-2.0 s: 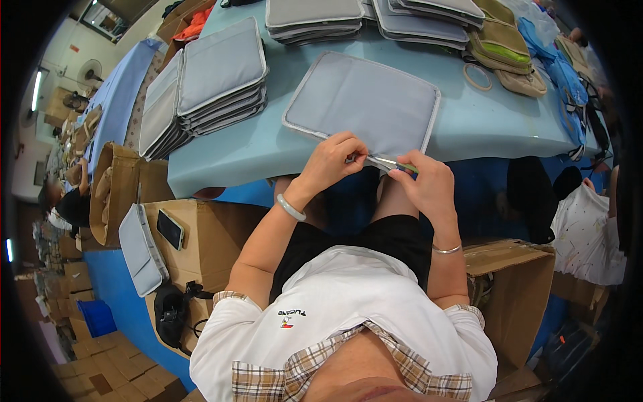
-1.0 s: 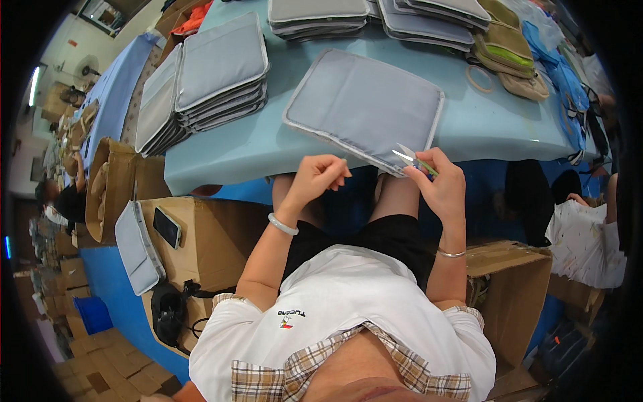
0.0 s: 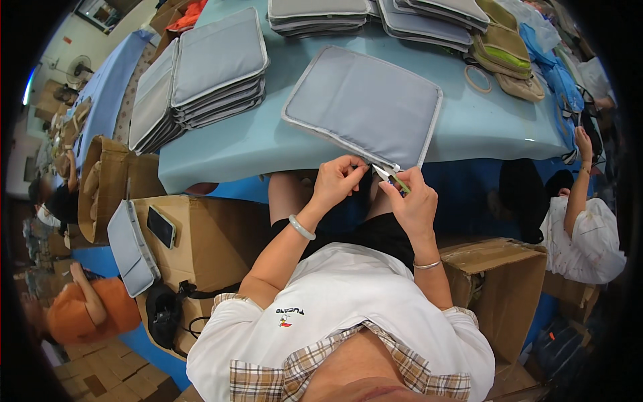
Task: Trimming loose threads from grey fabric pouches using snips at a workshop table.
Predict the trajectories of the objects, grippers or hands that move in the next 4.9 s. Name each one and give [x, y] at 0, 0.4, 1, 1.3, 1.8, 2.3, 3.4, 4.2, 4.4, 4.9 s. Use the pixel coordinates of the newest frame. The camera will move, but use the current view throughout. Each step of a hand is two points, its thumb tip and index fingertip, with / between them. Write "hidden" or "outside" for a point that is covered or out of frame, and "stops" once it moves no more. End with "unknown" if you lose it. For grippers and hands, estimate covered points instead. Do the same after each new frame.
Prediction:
grey fabric zip pouch: [364, 104] [362, 102] [364, 104] [366, 104] [365, 93] [362, 88] [364, 115] [396, 43] [413, 64] [380, 112]
green-handled thread snips: [391, 178] [389, 175] [416, 182] [440, 174] [444, 159] [422, 120] [448, 129] [530, 132] [562, 146] [486, 175]
left hand: [364, 167]/[364, 169] [364, 167]/[364, 168] [352, 185]/[353, 180] [375, 163]/[384, 153] [344, 138]/[347, 131] [335, 131]/[338, 124] [342, 135]/[335, 126] [292, 94]/[295, 80] [253, 75]/[260, 56] [294, 175]/[299, 159]
right hand: [384, 181]/[401, 180] [379, 175]/[395, 175] [400, 184]/[415, 172] [426, 172]/[437, 165] [433, 155]/[439, 154] [411, 112]/[413, 113] [440, 129]/[445, 125] [511, 108]/[513, 110] [551, 120]/[553, 117] [473, 171]/[474, 164]

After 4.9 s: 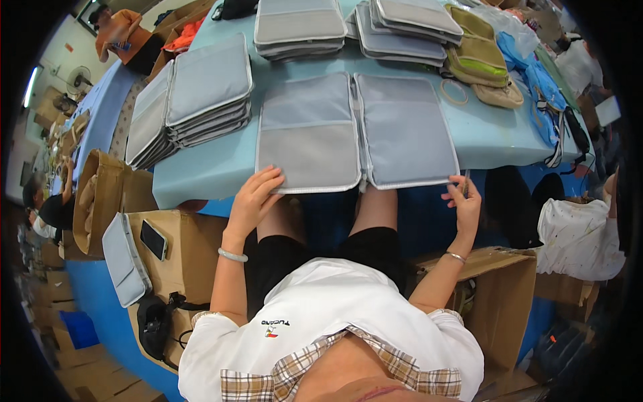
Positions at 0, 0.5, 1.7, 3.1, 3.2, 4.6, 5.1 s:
green-handled thread snips: [466, 185] [469, 168] [462, 168] [461, 168] [461, 169] [461, 174] [464, 178]
left hand: [278, 193]/[283, 177] [326, 153]/[334, 140] [359, 148]/[359, 131] [355, 139]/[356, 121] [355, 139]/[356, 120] [332, 142]/[331, 126] [294, 182]/[307, 179]
right hand: [453, 182]/[454, 176] [461, 161]/[456, 159] [448, 160]/[447, 164] [447, 162]/[447, 165] [447, 162]/[447, 165] [446, 167]/[447, 168] [451, 173]/[457, 166]

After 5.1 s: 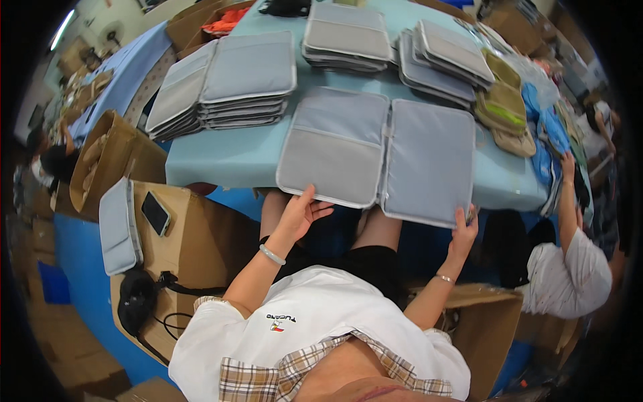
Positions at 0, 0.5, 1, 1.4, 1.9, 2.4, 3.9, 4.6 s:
grey fabric zip pouch: [385, 154] [387, 94] [222, 54] [226, 71] stops
grey fabric zip pouch: [347, 30] [347, 30] [347, 30] [347, 30] [356, 26] [425, 55] [372, 136] hidden
green-handled thread snips: [470, 215] [494, 190] [332, 57] [343, 60] [387, 47] [524, 113] [420, 206] [404, 196]
left hand: [314, 187]/[326, 187] [289, 154]/[299, 150] [157, 100]/[166, 103] [156, 119]/[170, 125] [210, 129]/[215, 131] [321, 119]/[305, 92] [387, 181]/[385, 179] unknown
right hand: [460, 208]/[466, 202] [478, 180]/[487, 173] [315, 59]/[319, 60] [330, 64]/[337, 58] [383, 47]/[388, 43] [506, 103]/[507, 106] [415, 206]/[422, 198] [403, 201]/[413, 200]

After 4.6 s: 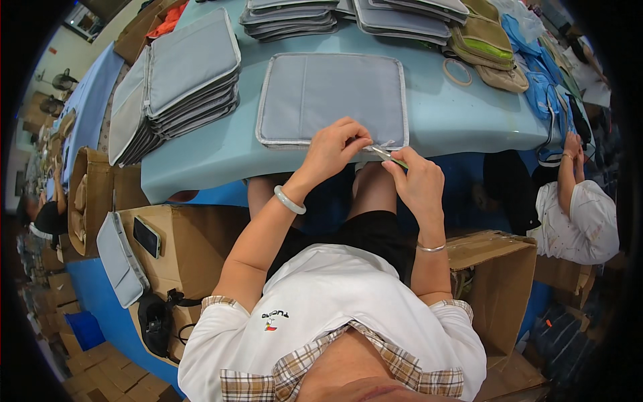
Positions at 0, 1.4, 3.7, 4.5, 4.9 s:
green-handled thread snips: [387, 156] [391, 156] [394, 157] [387, 158] [405, 160]

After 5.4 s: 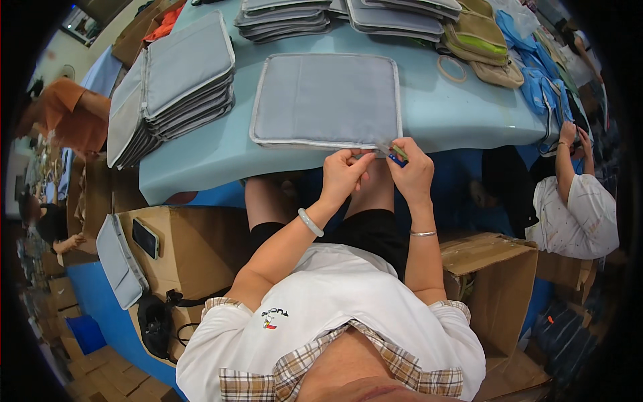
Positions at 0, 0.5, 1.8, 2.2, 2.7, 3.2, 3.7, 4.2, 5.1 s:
green-handled thread snips: [393, 153] [398, 174] [389, 172] [408, 168] [397, 156] [405, 169] [398, 172] [390, 173] [369, 160]
left hand: [371, 154]/[369, 153] [361, 162]/[361, 164] [361, 166]/[360, 168] [355, 154]/[356, 148] [351, 156]/[351, 153] [343, 153]/[343, 153] [346, 154]/[353, 151] [349, 155]/[351, 146] [342, 144]/[342, 141]
right hand: [390, 152]/[397, 142] [390, 180]/[402, 172] [381, 174]/[392, 168] [395, 166]/[405, 158] [384, 153]/[396, 147] [396, 169]/[405, 160] [388, 174]/[399, 166] [381, 177]/[391, 166] [363, 167]/[375, 160]

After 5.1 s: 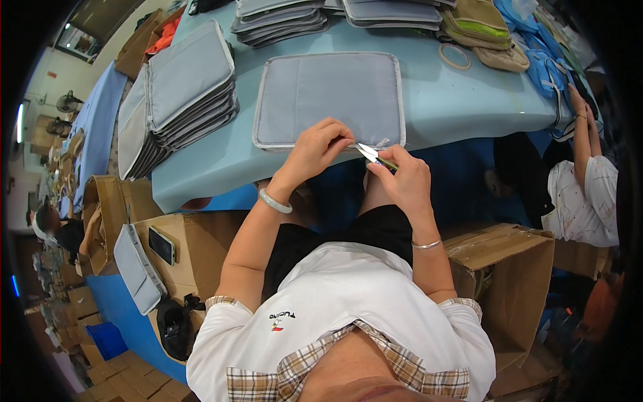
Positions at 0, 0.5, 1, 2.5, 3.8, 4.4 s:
green-handled thread snips: [377, 157] [375, 158] [374, 158] [389, 170] [377, 166] [379, 168]
left hand: [348, 142]/[348, 139] [351, 142]/[350, 140] [352, 142]/[350, 139] [351, 174]/[351, 167] [351, 156]/[352, 156] [337, 152]/[345, 159]
right hand: [371, 164]/[384, 157] [371, 164]/[382, 157] [370, 164]/[383, 159] [382, 177]/[394, 167] [370, 168]/[380, 160] [372, 169]/[383, 162]

